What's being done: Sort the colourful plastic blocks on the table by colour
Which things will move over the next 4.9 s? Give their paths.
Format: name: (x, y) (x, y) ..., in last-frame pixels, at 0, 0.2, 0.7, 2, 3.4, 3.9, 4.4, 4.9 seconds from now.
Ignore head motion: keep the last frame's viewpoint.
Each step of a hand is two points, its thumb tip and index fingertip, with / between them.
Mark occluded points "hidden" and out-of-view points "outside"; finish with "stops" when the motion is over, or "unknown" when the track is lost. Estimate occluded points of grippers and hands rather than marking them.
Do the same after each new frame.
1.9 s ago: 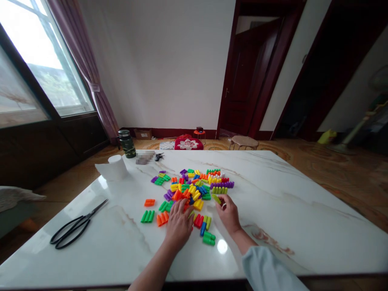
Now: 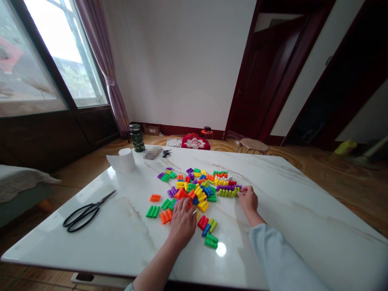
left hand: (194, 213)/(196, 207) (194, 213)/(196, 207) (194, 212)/(196, 207) (189, 204)/(197, 186) (197, 208)/(201, 192) (191, 189)/(190, 179) (185, 199)/(187, 196) (186, 195)/(190, 194)
right hand: (239, 192)/(241, 190) (239, 194)/(241, 191) (240, 197)/(240, 192) (212, 205)/(209, 208) stops

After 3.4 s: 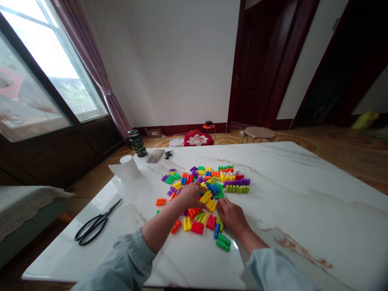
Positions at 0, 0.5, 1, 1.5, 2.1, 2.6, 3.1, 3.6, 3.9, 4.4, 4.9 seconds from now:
left hand: (205, 208)/(208, 191) (196, 189)/(194, 179) (191, 199)/(193, 197) (192, 196)/(196, 193) (207, 199)/(210, 183) (214, 207)/(216, 190) (212, 214)/(214, 191) (208, 205)/(210, 193) (206, 200)/(209, 189) (195, 202)/(204, 193) (198, 203)/(203, 196)

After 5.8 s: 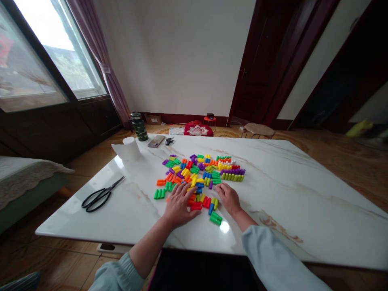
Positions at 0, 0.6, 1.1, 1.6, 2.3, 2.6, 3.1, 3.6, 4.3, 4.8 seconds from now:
red plastic block: (207, 202) (208, 195) (238, 194) (237, 194) (228, 181) stops
red plastic block: (195, 206) (197, 202) (197, 202) (197, 202) (197, 202) (197, 202) (198, 202) (201, 201) (241, 185) (234, 181)
left hand: (200, 211)/(197, 188) (199, 204)/(198, 185) (200, 204)/(198, 184) (200, 204)/(198, 184) (199, 204)/(197, 184) (200, 204)/(197, 184) (193, 194)/(197, 183) stops
right hand: (217, 187)/(215, 190) (208, 196)/(207, 194) (248, 194)/(243, 189) (237, 195)/(236, 189) (227, 181)/(229, 180) (227, 179)/(230, 179) (199, 203)/(198, 199) (201, 200)/(201, 202) (244, 186)/(240, 185) (238, 182)/(235, 177)

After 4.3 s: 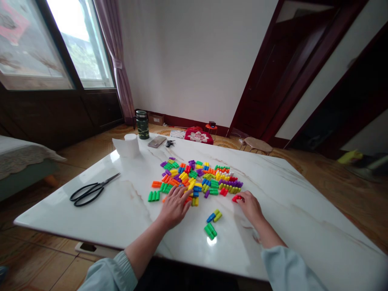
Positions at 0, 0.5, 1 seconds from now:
red plastic block: (237, 198) (231, 192) (230, 192)
right hand: (240, 199)/(236, 197) (234, 194)/(232, 189) (225, 200)/(224, 195)

